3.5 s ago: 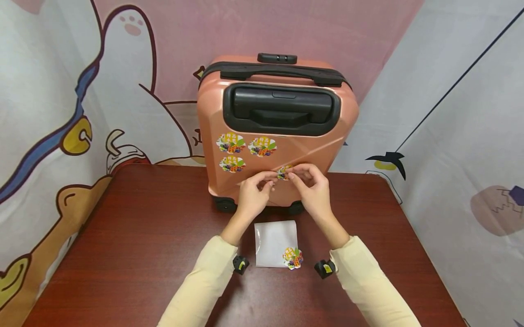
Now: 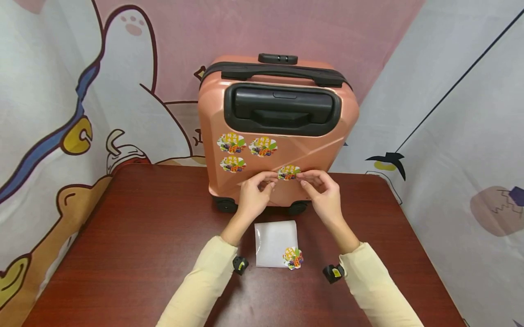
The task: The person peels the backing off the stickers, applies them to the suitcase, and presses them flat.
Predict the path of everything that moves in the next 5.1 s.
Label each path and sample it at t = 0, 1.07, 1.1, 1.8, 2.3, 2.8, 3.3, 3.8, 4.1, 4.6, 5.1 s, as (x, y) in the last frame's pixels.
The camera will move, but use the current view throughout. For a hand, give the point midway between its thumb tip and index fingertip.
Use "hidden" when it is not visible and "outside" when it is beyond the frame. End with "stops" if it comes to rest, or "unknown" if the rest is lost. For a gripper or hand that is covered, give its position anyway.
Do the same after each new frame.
colorful fruit sticker: (293, 258) (293, 258) (293, 258) (293, 258) (293, 258) (293, 258) (293, 258) (290, 257) (289, 252) stops
left hand: (281, 179) (282, 180) (282, 180) (274, 196) (265, 215) (259, 231) (259, 243) (259, 240) (259, 236) (262, 234) (263, 236)
right hand: (308, 178) (311, 177) (311, 177) (311, 187) (308, 213) (307, 235) (303, 248) stops

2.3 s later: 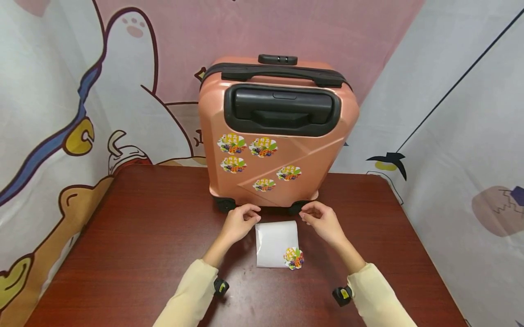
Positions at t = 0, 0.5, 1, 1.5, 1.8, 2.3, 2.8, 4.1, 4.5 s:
colorful fruit sticker: (294, 258) (294, 258) (294, 258) (291, 257) (289, 252) (288, 249) (288, 250) (295, 250) (297, 244)
left hand: (266, 215) (259, 231) (259, 243) (260, 240) (260, 236) (262, 234) (264, 236) (262, 243) (265, 248)
right hand: (308, 213) (307, 235) (304, 248) (301, 249) (301, 247) (300, 246) (301, 248) (309, 249) (311, 243)

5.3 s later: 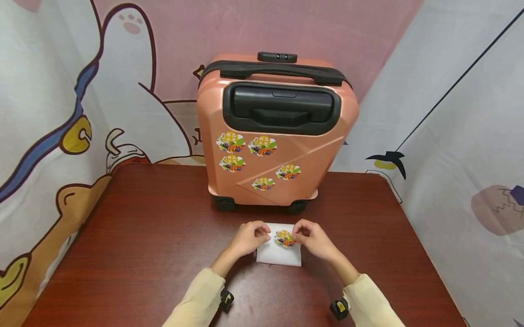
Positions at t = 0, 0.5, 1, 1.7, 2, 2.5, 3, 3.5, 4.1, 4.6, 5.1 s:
colorful fruit sticker: (284, 239) (276, 237) (277, 225) (283, 201) (285, 196) (287, 191) stops
left hand: (275, 237) (274, 236) (275, 225) (283, 201) (286, 196) (287, 190) (287, 188) (286, 188) (286, 187) (283, 187) (279, 189)
right hand: (299, 236) (292, 235) (291, 228) (295, 205) (296, 201) (298, 194) (299, 191) (298, 190) (299, 189) (300, 189) (304, 190)

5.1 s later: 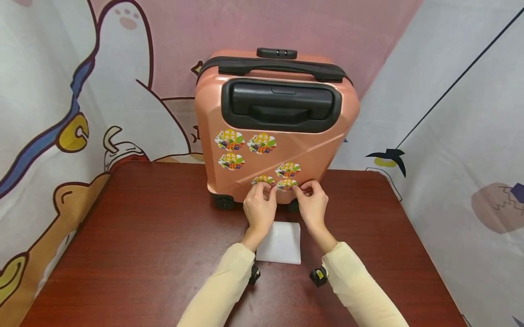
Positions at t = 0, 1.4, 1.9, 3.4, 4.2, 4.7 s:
right hand: (304, 188) (295, 184) (293, 193) (291, 193) (296, 191) (301, 184)

